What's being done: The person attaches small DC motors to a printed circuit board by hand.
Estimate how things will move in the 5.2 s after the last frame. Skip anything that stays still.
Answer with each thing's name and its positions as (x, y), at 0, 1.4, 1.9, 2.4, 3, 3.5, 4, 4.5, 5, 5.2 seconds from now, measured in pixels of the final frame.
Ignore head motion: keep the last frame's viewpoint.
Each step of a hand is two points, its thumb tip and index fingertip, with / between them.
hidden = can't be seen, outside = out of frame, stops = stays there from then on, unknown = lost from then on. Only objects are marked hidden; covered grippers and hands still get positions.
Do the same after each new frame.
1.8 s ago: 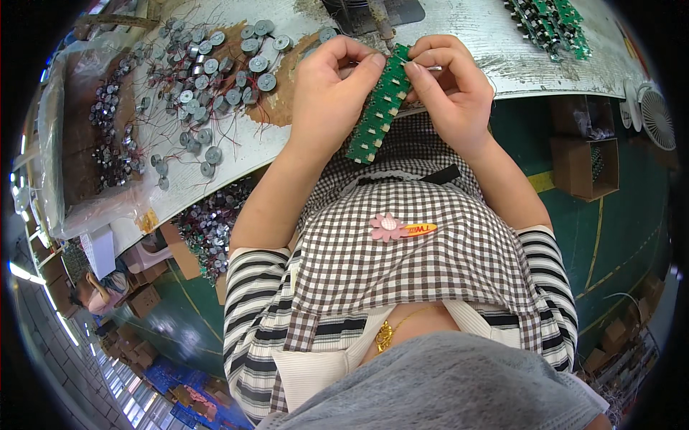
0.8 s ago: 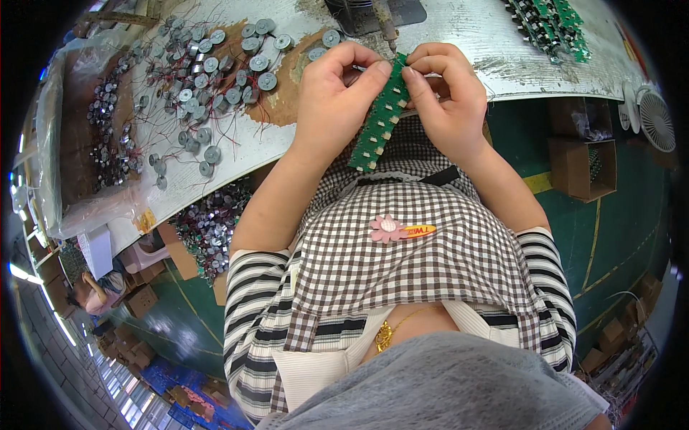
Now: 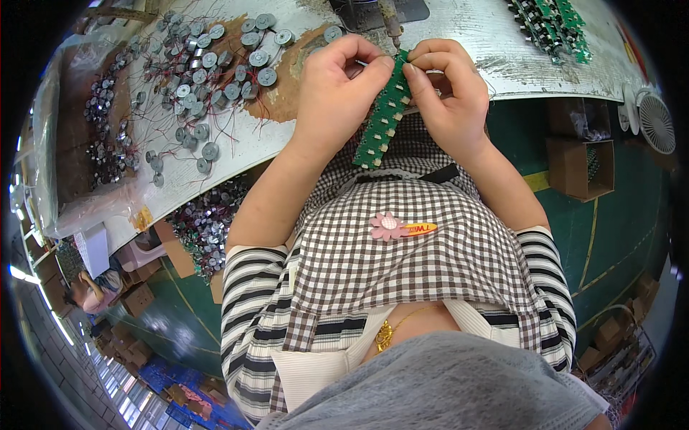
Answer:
green circuit board strip with motors attached: (385, 111) (358, 99) (361, 84) (349, 76) (357, 84) (376, 88) (177, 243) hidden hidden hidden
left hand: (389, 64)/(385, 65) (329, 69)/(343, 72) (346, 80)/(355, 77) (332, 75)/(354, 82) (331, 64)/(352, 71) (379, 125)/(383, 124) (176, 239)/(175, 233) (300, 155)/(280, 130) (389, 101)/(401, 117) (404, 116)/(410, 121)
right hand: (407, 69)/(418, 67) (372, 106)/(377, 103) (380, 62)/(379, 62) (367, 98)/(377, 95) (377, 101)/(380, 98) (397, 94)/(395, 84) (381, 120)/(365, 94) (382, 109)/(360, 85) (436, 110)/(446, 102) (545, 14)/(558, 16)

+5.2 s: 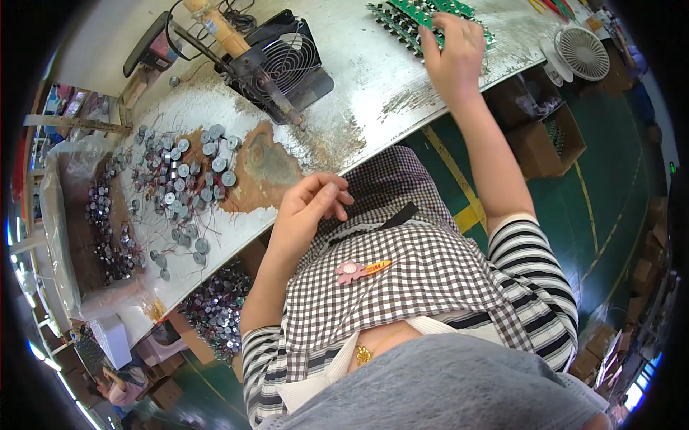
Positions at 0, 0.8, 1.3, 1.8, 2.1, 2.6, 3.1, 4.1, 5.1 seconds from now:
green circuit board strip: (452, 15) (331, 137) (309, 182) (320, 129) (330, 115) (333, 107) (324, 103) (315, 106) (315, 112)
thin solder wire: hidden (364, 163) (348, 183) (349, 150) (353, 141) (346, 137) (335, 140) stops
left hand: (331, 184)/(343, 185) (344, 153)/(357, 161) (278, 196)/(266, 184) (218, 207)/(217, 192) (165, 154)/(171, 150) (179, 159)/(184, 141) (293, 159)/(300, 161) (300, 144)/(302, 144) (299, 141)/(300, 148)
right hand: (423, 29)/(433, 23) (363, 178)/(373, 158) (359, 179)/(359, 183) (357, 150)/(359, 150) (362, 141)/(363, 141) (354, 140)/(356, 139) (343, 143)/(348, 141) (341, 139)/(351, 136) (340, 146)/(350, 142)

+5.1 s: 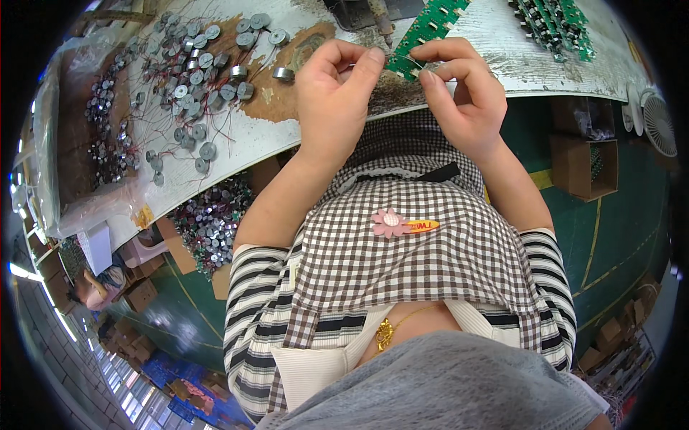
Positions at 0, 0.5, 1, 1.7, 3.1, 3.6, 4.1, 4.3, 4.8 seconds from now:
green circuit board strip: (428, 29) (428, 27) (435, 44) (432, 41) (418, 40) (414, 36) (415, 36) (420, 39) (413, 38)
thin solder wire: (416, 63) (412, 61) (434, 59) (425, 58) (408, 65) (408, 61) (408, 59) (411, 69) (410, 57)
small silver DC motor with wires: (283, 74) (283, 74) (283, 74) (267, 76) hidden hidden hidden (347, 69) hidden
left hand: (378, 53)/(374, 61) (378, 48)/(372, 58) (381, 68)/(374, 62) (287, 67)/(290, 64) (354, 52)/(352, 46) (379, 54)/(376, 52) (380, 53)/(374, 53) (384, 62)/(379, 61) (383, 54)/(378, 52)
right hand: (422, 75)/(436, 76) (419, 71)/(431, 71) (447, 62)/(450, 64) (435, 63)/(439, 65) (418, 75)/(426, 75) (423, 71)/(424, 70) (425, 73)/(426, 70) (423, 78)/(431, 75) (418, 68)/(423, 67)

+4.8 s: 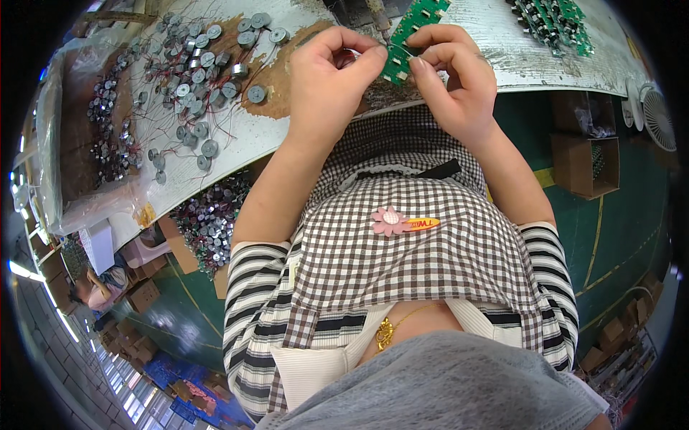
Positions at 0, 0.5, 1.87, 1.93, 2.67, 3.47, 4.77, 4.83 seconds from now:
green circuit board strip: (410, 34) (410, 32) (415, 45) (415, 47) (408, 50) (403, 45) stops
thin solder wire: (408, 54) (407, 53) (421, 48) (420, 50) (407, 60) (405, 51) (401, 62) (397, 61)
small silver DC motor with wires: hidden hidden (271, 43) (266, 66) hidden hidden hidden hidden
left hand: (381, 50)/(376, 49) (381, 53)/(376, 52) (239, 41)/(232, 31) (231, 46)/(227, 34) (369, 59)/(366, 61) (378, 46)/(376, 49) (380, 64)/(376, 63) (380, 63)/(374, 63)
right hand: (417, 64)/(421, 63) (416, 65)/(419, 63) (430, 58)/(433, 57) (428, 59)/(431, 58) (417, 68)/(425, 68) (414, 62)/(421, 60) (407, 70)/(416, 68) (407, 67)/(418, 67)

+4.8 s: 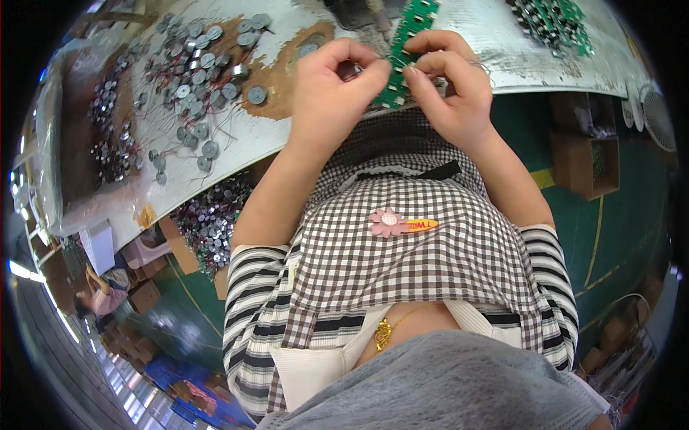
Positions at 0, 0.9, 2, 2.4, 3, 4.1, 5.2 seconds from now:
green circuit board strip: (404, 51) (409, 65) (406, 58) (405, 57) (404, 62) (398, 76) (396, 78)
thin solder wire: (401, 63) (425, 54) (403, 63) (404, 58) (405, 63) (420, 50) (407, 65)
small silver DC motor with wires: hidden (211, 59) hidden hidden hidden (342, 74) (342, 74)
left hand: (383, 66)/(377, 65) (192, 32)/(188, 19) (386, 64)/(382, 65) (387, 59)/(384, 58) (385, 55)/(380, 58) (259, 28)/(252, 34) (361, 63)/(359, 62)
right hand: (410, 69)/(421, 70) (434, 60)/(436, 62) (413, 71)/(421, 70) (414, 68)/(420, 66) (415, 73)/(419, 70) (432, 55)/(433, 58) (416, 75)/(426, 73)

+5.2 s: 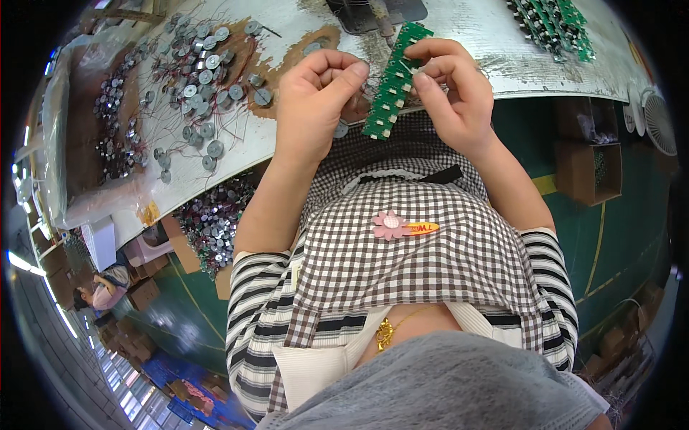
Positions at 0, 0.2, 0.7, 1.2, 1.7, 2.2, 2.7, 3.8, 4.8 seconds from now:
thin solder wire: (407, 68) (406, 69) (399, 62) (399, 59) (406, 70) (399, 56) (419, 63) (423, 63) (404, 62)
small silver DC motor with wires: (339, 129) hidden hidden hidden hidden hidden hidden (320, 40) (320, 40)
left hand: (362, 66)/(360, 64) (375, 67)/(371, 66) (380, 59)/(375, 63) (382, 55)/(376, 57) (383, 62)/(377, 63) (384, 53)/(378, 54) (393, 67)/(383, 68) (184, 30)/(187, 31) (380, 59)/(379, 62)
right hand: (416, 78)/(425, 75) (416, 79)/(425, 77) (410, 73)/(417, 71) (409, 68)/(416, 66) (415, 78)/(420, 73) (409, 67)/(413, 64) (420, 66)/(428, 61) (430, 66)/(434, 67) (415, 71)/(415, 66)

